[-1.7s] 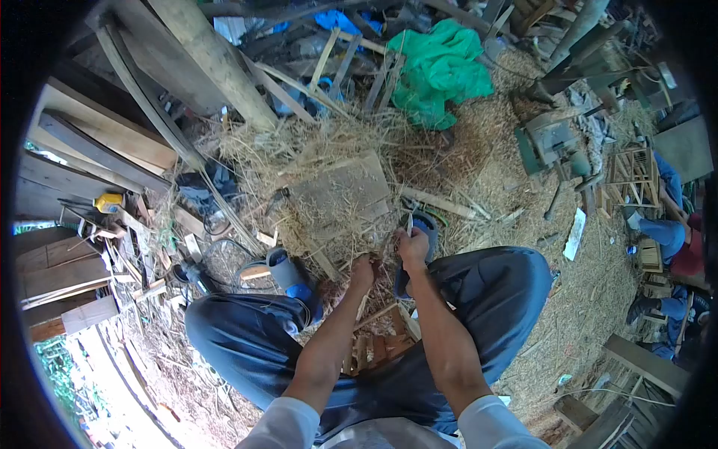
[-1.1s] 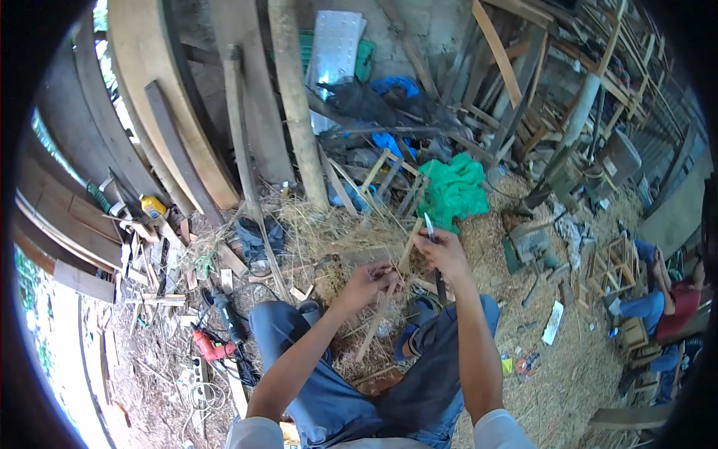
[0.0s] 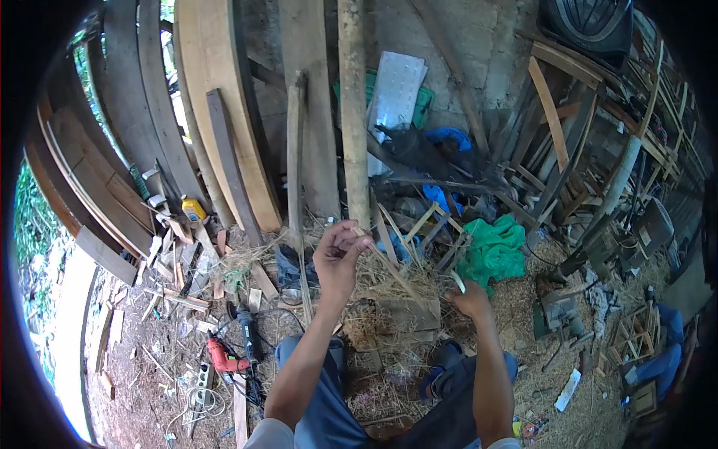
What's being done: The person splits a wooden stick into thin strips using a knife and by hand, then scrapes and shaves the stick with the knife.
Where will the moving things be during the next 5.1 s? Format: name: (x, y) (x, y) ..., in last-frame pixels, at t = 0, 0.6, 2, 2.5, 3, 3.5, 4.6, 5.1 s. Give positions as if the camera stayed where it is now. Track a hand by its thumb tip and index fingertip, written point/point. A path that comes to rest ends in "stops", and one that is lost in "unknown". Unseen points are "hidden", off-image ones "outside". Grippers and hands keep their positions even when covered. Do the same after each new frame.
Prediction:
knife with dark handle: (462, 287) (429, 284) (462, 281) (460, 287) (421, 283) (412, 261) (428, 267) (404, 279)
flat wooden stick: (394, 269) (397, 275) (389, 279) (391, 338) (392, 300) (403, 290) (407, 279) (407, 286)
left hand: (366, 241)/(354, 224) (353, 226)/(355, 221) (382, 263)/(382, 257) (386, 315)/(387, 306) (397, 284)/(391, 275) (400, 276)/(403, 271) (393, 276)/(391, 267) (396, 285)/(396, 277)
right hand: (451, 293)/(460, 292) (413, 296)/(412, 293) (458, 286)/(461, 282) (455, 295)/(457, 280) (422, 301)/(423, 288) (402, 288)/(406, 281) (422, 285)/(425, 279) (419, 304)/(421, 292)

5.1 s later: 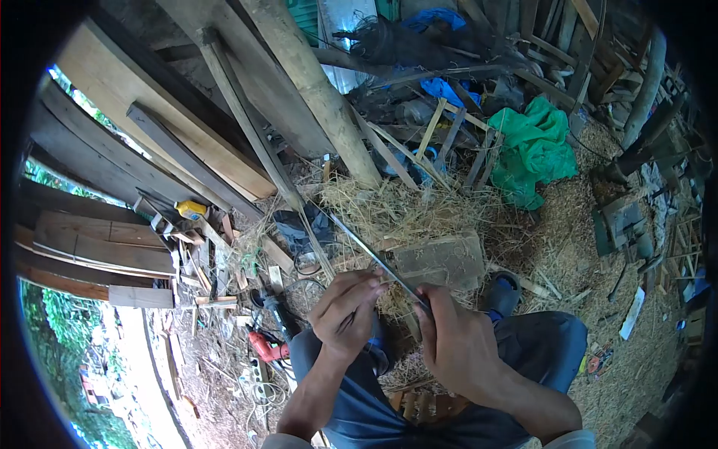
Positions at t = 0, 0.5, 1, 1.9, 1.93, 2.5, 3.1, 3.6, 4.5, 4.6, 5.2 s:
knife with dark handle: (393, 275) (404, 288) (394, 296) (398, 289) (398, 288) (409, 294) (419, 290) (444, 278) (447, 279) (447, 277) (447, 286)
flat wooden stick: (398, 288) (422, 274) (421, 276) (412, 278) (412, 278) hidden hidden hidden (424, 273) (427, 274) (434, 301)
left hand: (382, 286)/(373, 282) (397, 293)/(384, 291) (398, 299)/(394, 296) (403, 297)/(397, 290) (401, 296)/(396, 288) (341, 307)/(326, 181) (501, 247)/(498, 127) (547, 204)/(537, 85) (457, 184)/(451, 148) (458, 184)/(451, 147) (439, 259)/(438, 232)
right hand: (425, 315)/(426, 295) (423, 330)/(432, 316) (433, 341)/(435, 314) (437, 336)/(444, 318) (436, 335)/(444, 317) (421, 322)/(432, 309) (419, 306)/(428, 284) (441, 300)/(450, 284) (453, 300)/(463, 288) (455, 298)/(465, 285) (450, 300)/(462, 294)

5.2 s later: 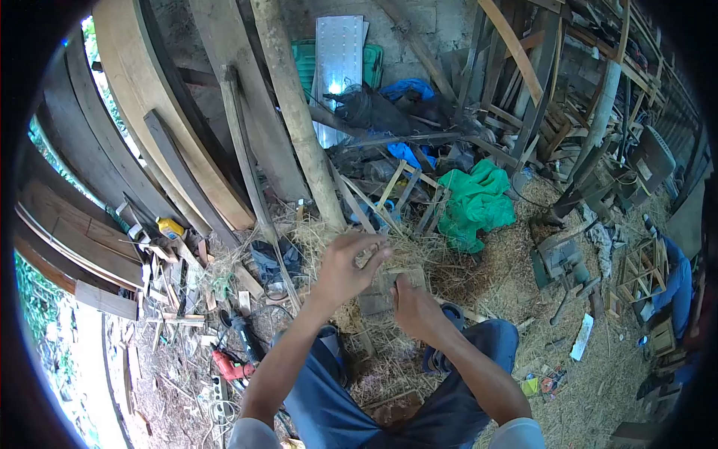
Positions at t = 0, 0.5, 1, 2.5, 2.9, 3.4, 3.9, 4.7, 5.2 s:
knife with dark handle: (393, 283) (384, 285) (395, 288) (364, 271) (397, 257) (425, 248) (421, 253) (423, 249) (387, 271)
flat wooden stick: (383, 275) (376, 276) (390, 272) (340, 284) (334, 282) (386, 339) (383, 344) (384, 354) (384, 354)
thin wooden strip: hidden hidden hidden (331, 273) (350, 249) (394, 243) (400, 250) (405, 238) (369, 235)
left hand: (385, 248)/(385, 234) (372, 252)/(370, 241) (386, 257)/(386, 247) (288, 222)/(287, 219) (266, 227)/(269, 216) (381, 317)/(383, 308) (353, 292)/(358, 288) (398, 329)/(395, 317) (378, 320)/(376, 310)
right hand: (395, 292)/(404, 289) (387, 296)/(395, 286) (392, 305)/(397, 292) (370, 302)/(367, 302) (392, 288)/(387, 283) (414, 278)/(406, 271) (406, 281)/(406, 278) (400, 278)/(406, 275) (380, 307)/(384, 293)

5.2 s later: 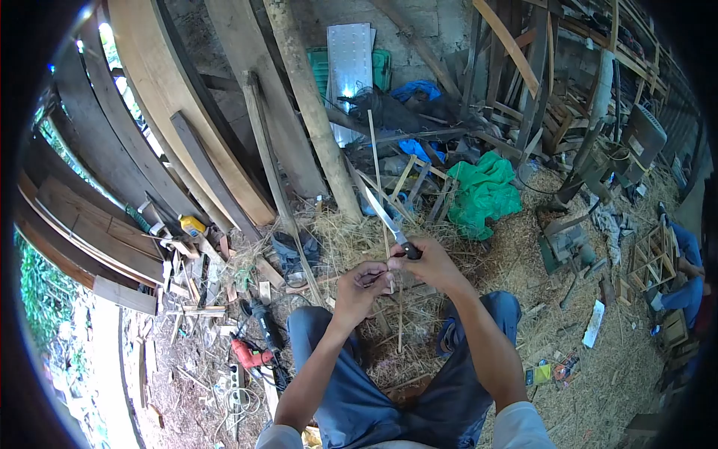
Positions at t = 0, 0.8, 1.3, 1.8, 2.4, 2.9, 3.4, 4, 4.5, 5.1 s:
knife with dark handle: (396, 232) (436, 226) (375, 287) (387, 265) (473, 197) (410, 220) (398, 232) (384, 250) (377, 267) (413, 223)
thin wooden strip: (380, 202) (389, 220) (392, 209) (401, 213) (416, 280) (371, 225) (366, 260) (368, 259) (382, 228) (400, 252)
left hand: (389, 276)/(387, 269) (370, 297)/(377, 290) (376, 293)/(381, 288) (378, 292)/(385, 285) (352, 344)/(361, 339) (374, 295)/(378, 289) (361, 279)/(358, 265) (355, 291)/(359, 285) (367, 290)/(374, 291) (374, 316)/(381, 303)
right hand: (391, 263)/(394, 253) (424, 225)/(432, 221) (387, 280)/(388, 271) (411, 256)/(412, 257) (481, 210)/(482, 214) (388, 238)/(387, 236) (378, 259)/(378, 253) (388, 249)/(393, 234) (398, 254)/(400, 253) (430, 224)/(432, 224)

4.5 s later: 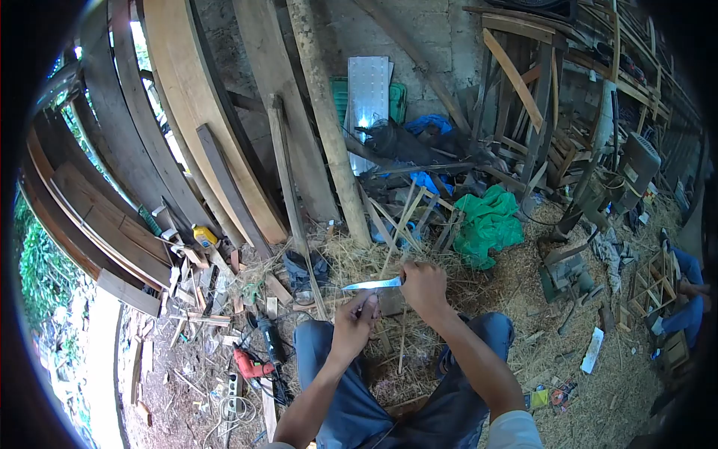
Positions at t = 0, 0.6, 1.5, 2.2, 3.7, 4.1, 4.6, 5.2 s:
knife with dark handle: (386, 283) (420, 246) (462, 231) (378, 298) (395, 263) (397, 274) (403, 254) (386, 282)
thin wooden strip: (394, 247) (408, 269) (396, 295) (391, 246) (376, 294) (355, 242) (363, 263) (377, 282)
left hand: (377, 299)/(383, 302) (382, 323)/(389, 313) (366, 343)/(378, 341) (374, 309)/(377, 308) (367, 272)/(367, 270) (350, 241)/(350, 238) (361, 244)/(358, 242) (375, 256)/(372, 254)
right hand: (405, 272)/(408, 272) (435, 247)/(437, 248) (417, 253)/(420, 248) (391, 284)/(397, 282) (387, 284)/(392, 280) (387, 295)/(391, 293) (399, 270)/(403, 268) (388, 297)/(392, 295)

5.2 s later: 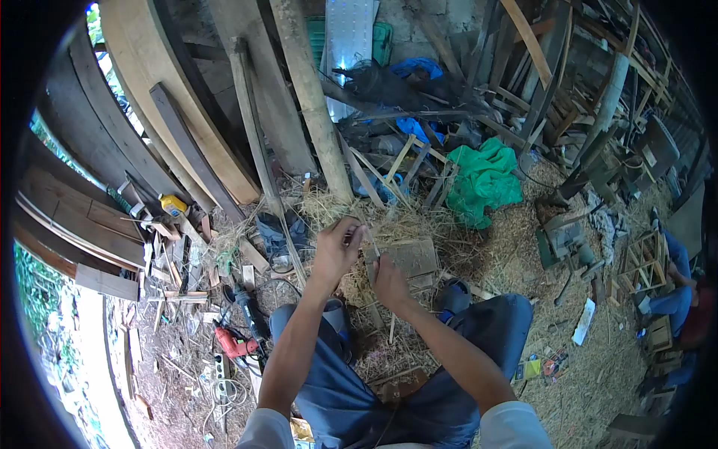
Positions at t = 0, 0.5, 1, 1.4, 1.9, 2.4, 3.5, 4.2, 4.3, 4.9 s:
knife with dark handle: (376, 254) (373, 244) (381, 268) (387, 278) (366, 257) (384, 272) (384, 285) (373, 246) (392, 241) (370, 257)
left hand: (365, 229)/(360, 227) (364, 226)/(358, 227) (352, 229)/(347, 230) (341, 235)/(340, 236) (345, 244)/(345, 244) (348, 247)/(348, 247) (349, 245)/(350, 245) (355, 235)/(350, 238) stops
right hand: (379, 272)/(383, 268) (374, 264)/(378, 262) (384, 287)/(388, 280) (390, 291)/(395, 280) (370, 270)/(376, 267) (393, 287)/(395, 279) (388, 296)/(392, 289) (371, 260)/(378, 260) (375, 255)/(381, 256) (374, 275)/(376, 273)

